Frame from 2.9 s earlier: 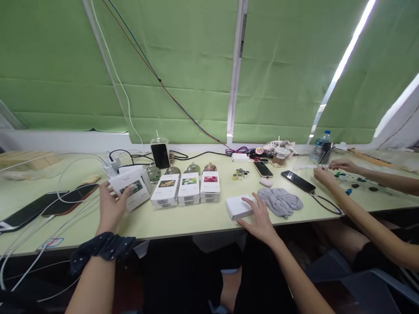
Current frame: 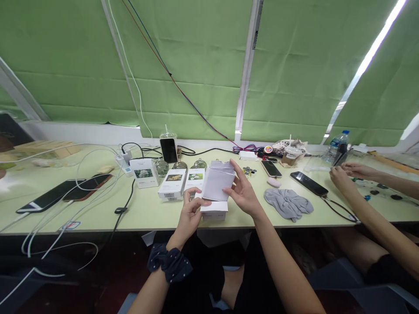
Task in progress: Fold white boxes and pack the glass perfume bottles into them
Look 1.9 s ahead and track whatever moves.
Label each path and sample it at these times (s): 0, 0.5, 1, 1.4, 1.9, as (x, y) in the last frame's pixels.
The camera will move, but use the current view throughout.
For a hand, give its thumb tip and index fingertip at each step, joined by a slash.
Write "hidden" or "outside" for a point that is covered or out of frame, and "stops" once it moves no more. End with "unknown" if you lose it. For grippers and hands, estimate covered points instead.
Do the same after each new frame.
white carton with dark green flower picture: (213, 210) (214, 210) (214, 209) (215, 208) (192, 201)
plain white cardboard insert: (219, 181) (219, 183) (214, 190) (214, 195) hidden
left hand: (205, 205)/(209, 207) (206, 205)/(209, 206) (206, 204)/(210, 203) (208, 209)/(209, 196) (187, 209)/(181, 193)
right hand: (225, 187)/(230, 160) (225, 191)/(228, 165) (222, 197)/(215, 185) (225, 200)/(215, 197) (244, 202)/(240, 193)

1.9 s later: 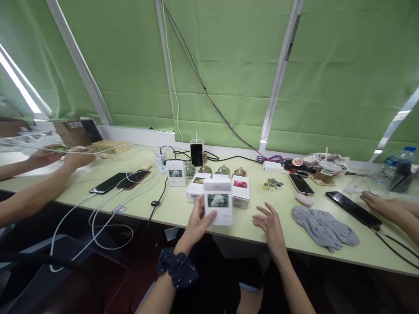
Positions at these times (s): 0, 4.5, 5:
white carton with dark green flower picture: (218, 203) (177, 183) (177, 183)
white carton with dark green flower picture: (176, 173) hidden (177, 162)
left hand: (214, 210)/(208, 193) (199, 134)/(188, 127) (185, 168)/(167, 156)

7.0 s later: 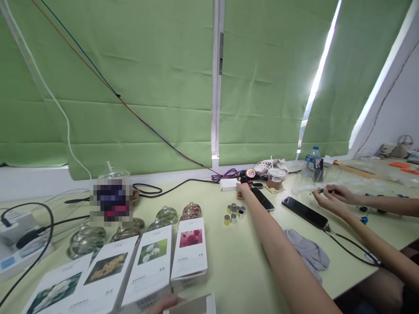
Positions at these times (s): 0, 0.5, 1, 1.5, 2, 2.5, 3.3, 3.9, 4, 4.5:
plain white cardboard insert: (229, 184) (229, 182) (238, 185) (207, 287) outside outside (223, 305) (225, 286) (223, 294) (219, 311)
right hand: (234, 185)/(236, 187) (232, 179)/(234, 181) (250, 192)/(251, 192) (247, 282)/(248, 275) (255, 292)/(255, 297) (253, 296)/(252, 303) (252, 276)/(248, 273) (256, 271)/(253, 270) (255, 274)/(252, 275) (248, 279)/(246, 287)

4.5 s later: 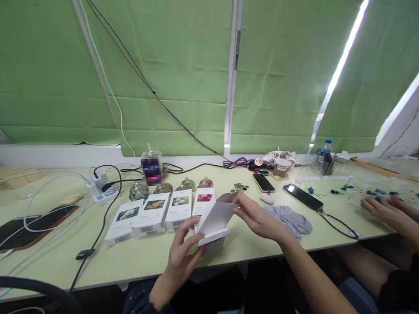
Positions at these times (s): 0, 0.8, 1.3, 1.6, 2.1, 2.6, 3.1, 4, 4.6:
left hand: (199, 239)/(204, 238) (201, 237)/(200, 229) (201, 236)/(201, 229) (201, 236)/(200, 229) (201, 236)/(201, 229) (200, 235)/(199, 233) (201, 236)/(199, 232) (202, 238)/(203, 235) (203, 238)/(205, 228)
right hand: (235, 208)/(234, 212) (237, 207)/(235, 211) (236, 208)/(230, 206) (234, 208)/(228, 205) (234, 207)/(228, 204) (232, 209)/(223, 205) (229, 212)/(218, 208) (224, 230)/(226, 228) (225, 229)/(222, 223)

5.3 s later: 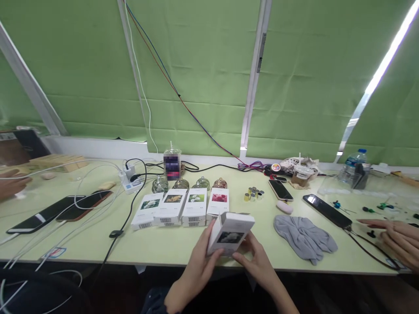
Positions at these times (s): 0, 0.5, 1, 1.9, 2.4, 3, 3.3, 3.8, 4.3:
white carton with dark green flower picture: (229, 235) (134, 199) (146, 205) stops
left hand: (215, 248)/(211, 221) (130, 205)/(124, 202) (143, 213)/(124, 207) (184, 219)/(178, 204) (213, 225)/(217, 214) (218, 223)/(222, 211) stops
right hand: (235, 251)/(235, 230) (239, 242)/(235, 236) (238, 240)/(235, 237) (231, 213)/(233, 216) (229, 217)/(231, 222) (231, 222)/(233, 224) (231, 221)/(233, 223) (232, 220)/(233, 223) (232, 217)/(235, 221)

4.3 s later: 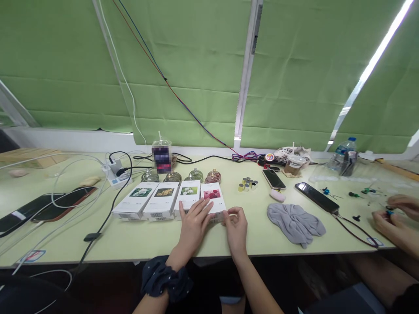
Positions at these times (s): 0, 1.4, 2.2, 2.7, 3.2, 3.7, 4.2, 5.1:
left hand: (211, 213)/(215, 204) (204, 231)/(202, 211) (200, 234)/(200, 211) (198, 235)/(204, 215) (198, 234)/(204, 213) (199, 210)/(200, 191) (201, 213)/(209, 202) (200, 212)/(207, 203)
right hand: (226, 210)/(228, 213) (231, 232)/(232, 215) (231, 231)/(233, 218) (221, 206)/(218, 209) (216, 203)/(216, 208) (224, 188)/(222, 185) (219, 189)/(214, 177) (219, 186)/(215, 177)

